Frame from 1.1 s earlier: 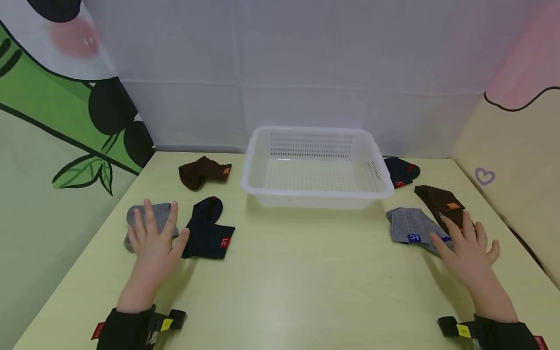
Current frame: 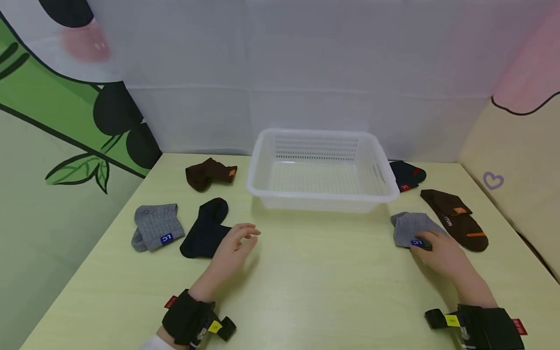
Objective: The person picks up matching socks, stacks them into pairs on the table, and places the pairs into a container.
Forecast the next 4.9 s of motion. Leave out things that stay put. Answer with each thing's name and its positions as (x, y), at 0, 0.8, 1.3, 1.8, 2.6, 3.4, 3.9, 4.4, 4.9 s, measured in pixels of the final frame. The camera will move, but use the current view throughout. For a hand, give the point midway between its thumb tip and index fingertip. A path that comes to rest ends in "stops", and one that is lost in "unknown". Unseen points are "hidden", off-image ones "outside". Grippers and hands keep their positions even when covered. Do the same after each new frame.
gray sock with blue label: (415, 227) (391, 238) (370, 242) (339, 248) (327, 250) (324, 251) (321, 244) (323, 249) (329, 249)
left hand: (251, 234) (280, 239) (288, 235) (288, 236) (299, 245) (309, 261) (312, 263) (307, 257) (307, 255)
right hand: (404, 242) (386, 253) (367, 256) (341, 257) (327, 257) (322, 252) (316, 249) (326, 242) (340, 247)

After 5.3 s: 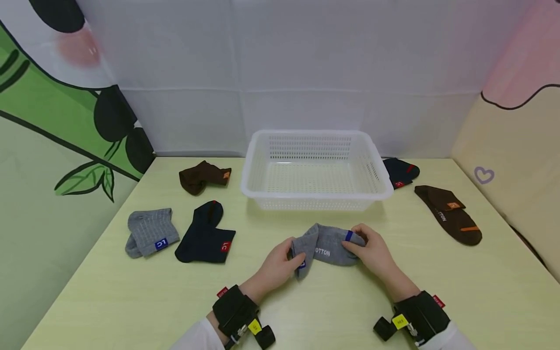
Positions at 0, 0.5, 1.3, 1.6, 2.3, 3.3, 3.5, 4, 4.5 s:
left hand: (297, 252) (283, 240) (275, 237) (275, 238) (278, 232) (288, 234) (294, 239) (302, 244) (304, 242)
right hand: (338, 239) (351, 223) (358, 223) (359, 224) (359, 229) (345, 235) (338, 238) (328, 242) (316, 246)

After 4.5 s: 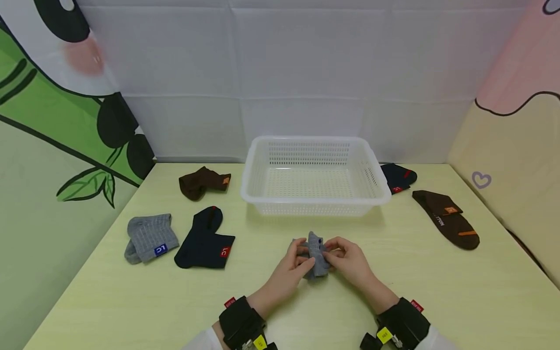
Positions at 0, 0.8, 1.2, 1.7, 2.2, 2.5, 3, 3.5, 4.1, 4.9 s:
gray sock with blue label: (317, 256) (304, 255) (307, 258) (305, 255) (308, 250) (307, 248) (305, 246) (310, 251) stops
left hand: (303, 246) (308, 252) (303, 253) (298, 250) (294, 245) (289, 243) (283, 240) (287, 244) (277, 239) (280, 254)
right hand: (315, 250) (303, 254) (311, 250) (307, 258) (315, 251) (318, 244) (320, 253) (323, 239) (330, 239) (330, 240)

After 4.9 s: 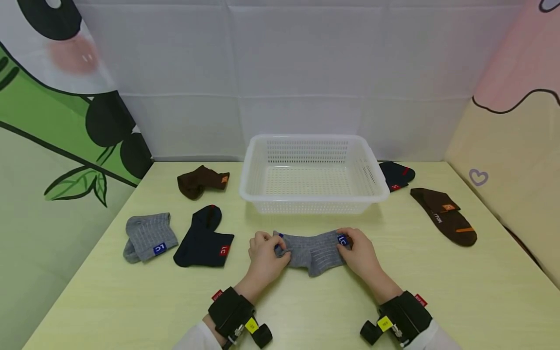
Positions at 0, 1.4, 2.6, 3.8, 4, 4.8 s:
gray sock with blue label: (312, 251) (311, 248) (306, 246) (310, 236) stops
left hand: (279, 252) (265, 235) (281, 248) (279, 243) (277, 241) (274, 236)
right hand: (329, 238) (341, 234) (314, 254) (327, 244) (328, 243) (329, 239)

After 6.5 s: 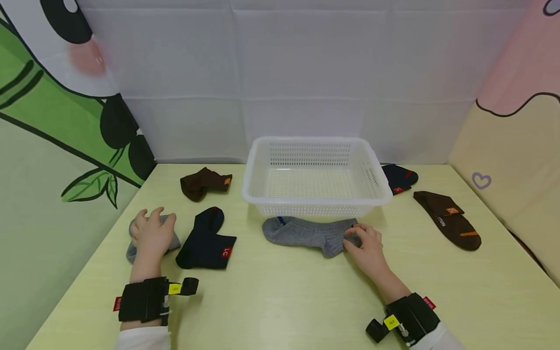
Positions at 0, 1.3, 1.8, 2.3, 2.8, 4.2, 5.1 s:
gray sock with blue label: (152, 239) hidden hidden (163, 286) (169, 300) (201, 307) (236, 303)

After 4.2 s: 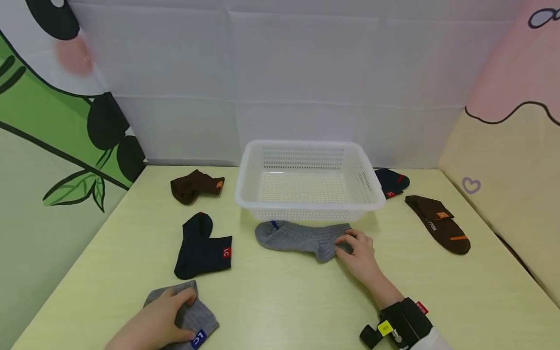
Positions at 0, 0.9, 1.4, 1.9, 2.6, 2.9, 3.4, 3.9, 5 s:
gray sock with blue label: (191, 315) (228, 310) (250, 309) (271, 306) (290, 298) (298, 296) (307, 296) (305, 296) (302, 293)
left hand: (192, 319) (229, 316) (249, 315) (269, 310) (286, 304) (295, 302) (306, 301) (293, 292) (279, 295)
right hand: (327, 247) (328, 246) (327, 246) (328, 246) (327, 246) (328, 246) (327, 246) (323, 246) (301, 274)

